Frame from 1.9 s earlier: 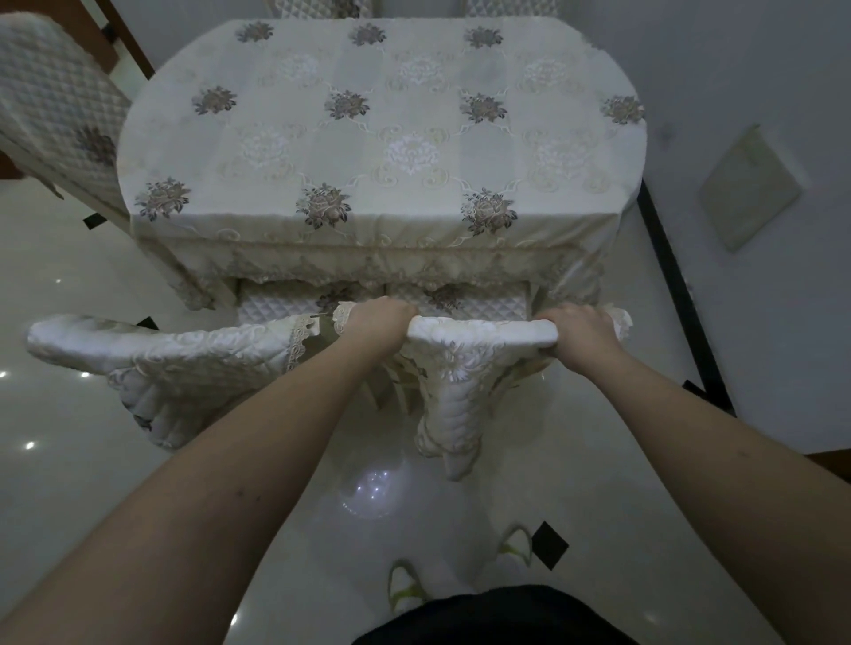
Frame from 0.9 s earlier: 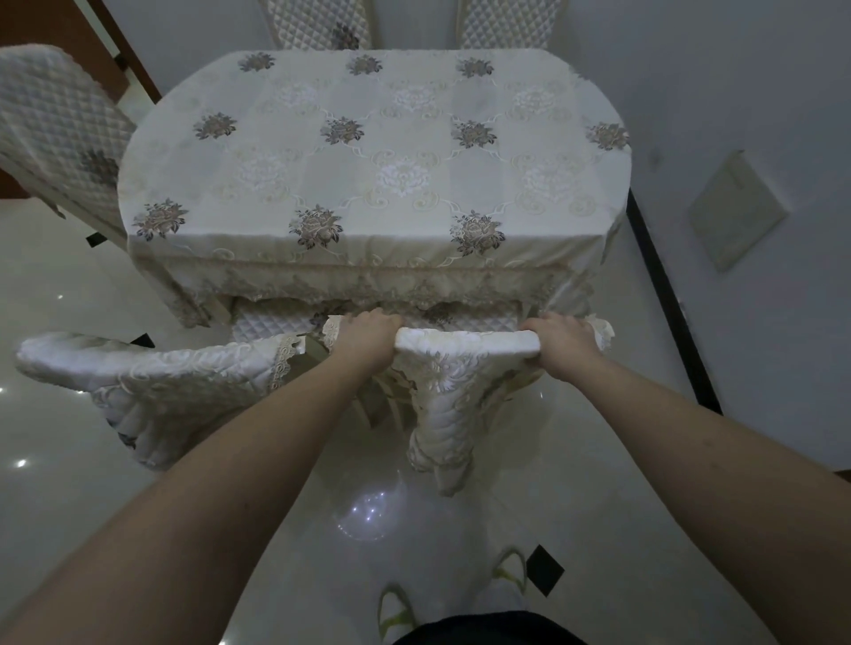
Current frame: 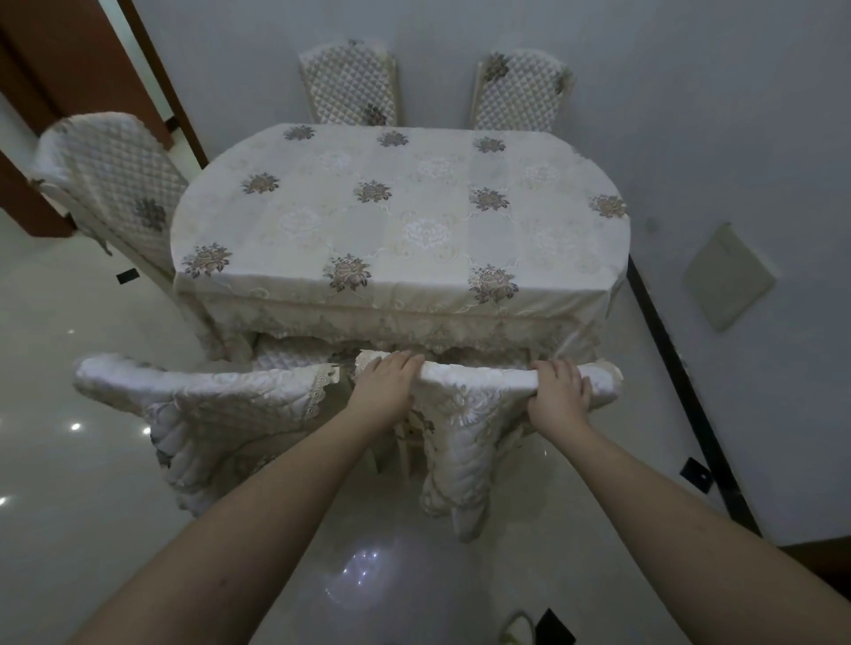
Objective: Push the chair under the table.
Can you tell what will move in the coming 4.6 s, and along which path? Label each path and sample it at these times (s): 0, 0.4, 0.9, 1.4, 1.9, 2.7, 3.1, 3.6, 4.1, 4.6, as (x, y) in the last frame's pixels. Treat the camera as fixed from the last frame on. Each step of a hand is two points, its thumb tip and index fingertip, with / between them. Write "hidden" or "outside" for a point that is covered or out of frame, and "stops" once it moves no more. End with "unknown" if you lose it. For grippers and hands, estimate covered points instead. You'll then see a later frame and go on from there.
left hand: (410, 393)/(420, 352) (429, 385)/(422, 365) (421, 388)/(422, 370) (423, 392)/(419, 369) (425, 418)/(414, 376) (625, 485)/(603, 416) outside/(843, 492) outside/(837, 448) (821, 368)/(787, 338) (822, 302)/(788, 284)
right hand: (541, 398)/(534, 365) (552, 395)/(530, 360) (551, 401)/(537, 370) (544, 407)/(533, 371) (522, 431)/(538, 381) (697, 531)/(728, 474) outside outside outside outside

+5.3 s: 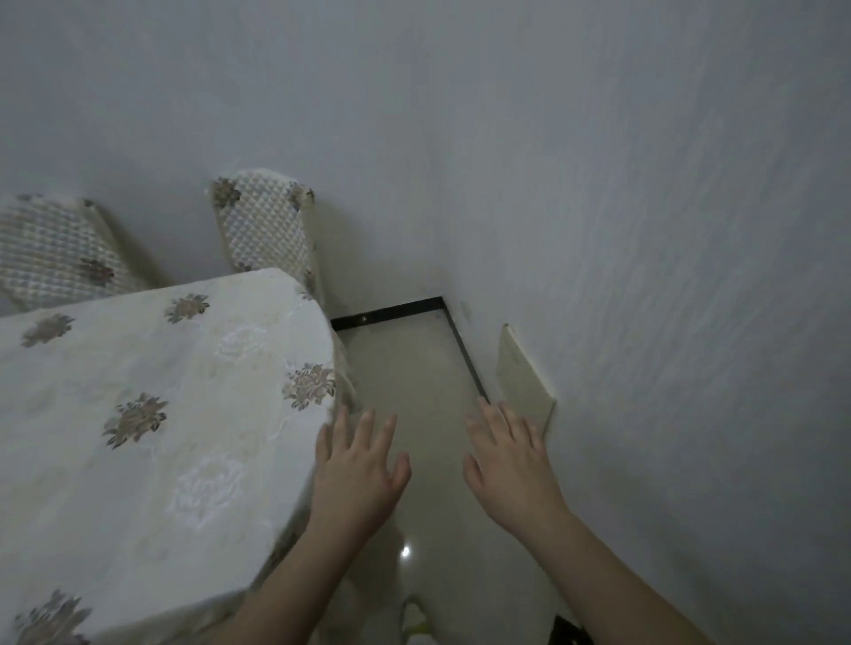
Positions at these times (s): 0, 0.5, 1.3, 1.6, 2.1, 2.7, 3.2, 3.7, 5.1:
quilted cream dining chair: (266, 233) (266, 233) (266, 233) (266, 233) (266, 233) (266, 233) (266, 233) (269, 222) (213, 255)
left hand: (403, 455)/(387, 424) (365, 307)/(356, 294) (360, 208)/(346, 208) (322, 196)/(308, 197) (294, 182)/(283, 181) (274, 178)/(262, 177) (260, 185)/(246, 178) (259, 174)/(247, 170) (196, 203)/(170, 202)
right hand: (471, 459)/(474, 427) (421, 317)/(427, 301) (397, 207)/(397, 202) (358, 193)/(356, 180) (324, 175)/(320, 162) (289, 168)/(281, 155) (277, 188)/(274, 167) (276, 182)/(271, 161) (224, 207)/(203, 186)

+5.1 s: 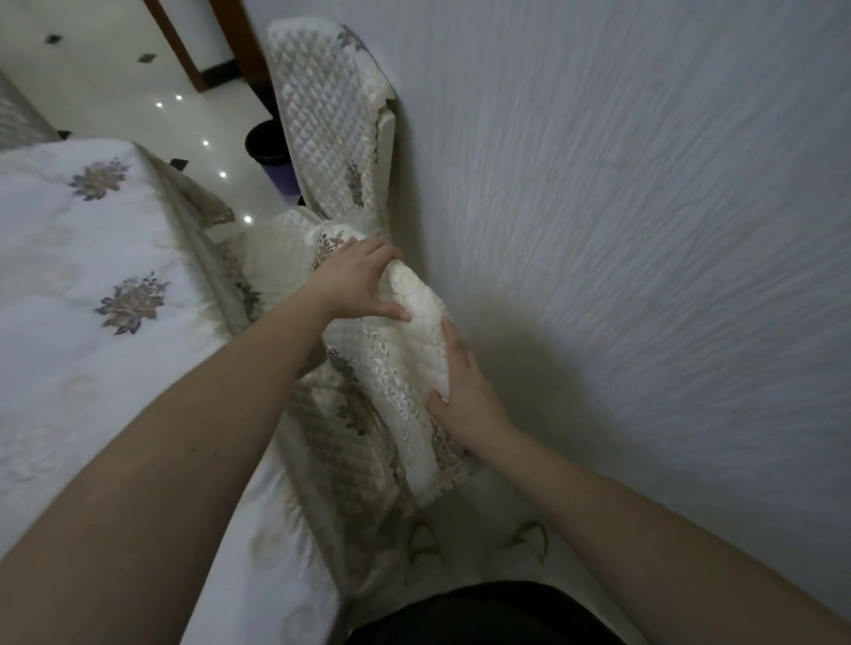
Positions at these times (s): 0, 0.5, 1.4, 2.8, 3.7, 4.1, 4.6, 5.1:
quilted cream dining chair: (392, 366) (394, 355) (369, 333) (373, 323) (389, 324) (393, 306) (393, 306) hidden
left hand: (411, 319)/(400, 258) (411, 309)/(397, 246) (484, 384)/(423, 348) (485, 379)/(429, 335) (420, 429)/(379, 401) outside/(219, 627) outside unknown
right hand: (429, 390)/(447, 314) (426, 378)/(444, 307) (403, 312)/(414, 282) (418, 300)/(432, 275) (406, 327)/(399, 263) (347, 480)/(314, 423) outside outside

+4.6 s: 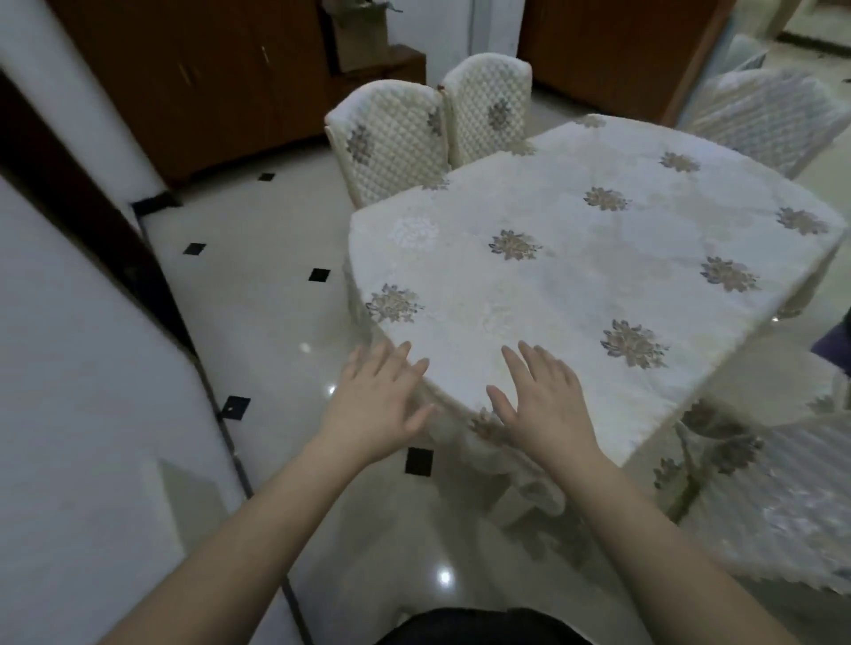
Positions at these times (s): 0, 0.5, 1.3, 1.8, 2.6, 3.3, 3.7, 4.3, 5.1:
left hand: (433, 402)/(422, 358) (285, 346)/(274, 323) (178, 254)/(163, 245) (172, 174)/(167, 172) (198, 50)/(200, 49) (276, 20)/(283, 17) (343, 23)/(348, 25) (417, 7)/(424, 9) (521, 1)/(528, 6)
right hand: (492, 386)/(507, 346) (369, 336)/(376, 313) (216, 233)/(225, 223) (196, 168)/(211, 166) (226, 72)/(238, 78) (295, 36)/(307, 40) (359, 32)/(369, 39) (427, 16)/(438, 21) (530, 12)/(539, 18)

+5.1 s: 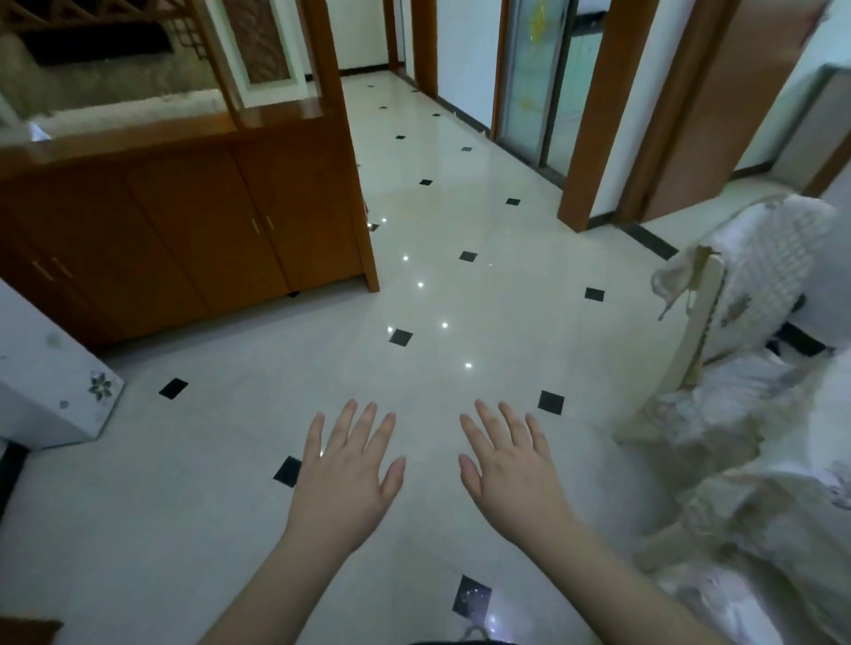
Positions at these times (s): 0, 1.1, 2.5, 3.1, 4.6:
left hand: (397, 460)/(384, 428) (514, 196)/(517, 187) (718, 112)/(728, 107) outside outside
right hand: (467, 457)/(473, 430) (546, 223)/(554, 227) (730, 126)/(747, 123) outside outside

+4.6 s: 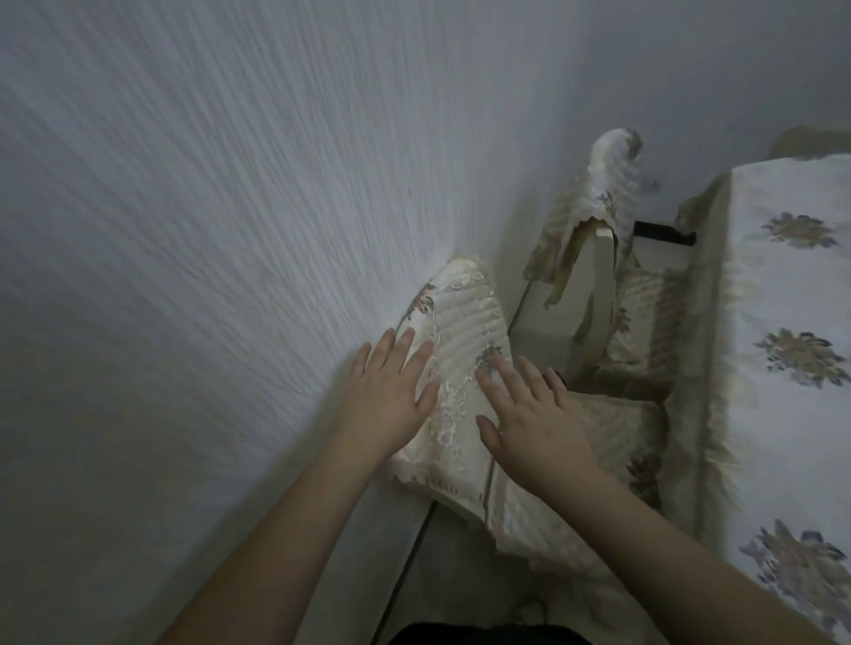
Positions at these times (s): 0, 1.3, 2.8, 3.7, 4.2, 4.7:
quilted cream dining chair: (455, 379) (460, 384) (506, 387) (524, 383) (527, 370) (535, 366)
left hand: (435, 377)/(426, 336) (425, 373)/(397, 326) (480, 367)/(461, 316) (519, 359)/(497, 314) (521, 282)/(516, 268) (540, 290)/(544, 253)
right hand: (480, 415)/(486, 374) (443, 290)/(429, 289) (496, 296)/(483, 288) (536, 297)/(517, 283) (515, 339)/(531, 318) (477, 387)/(522, 344)

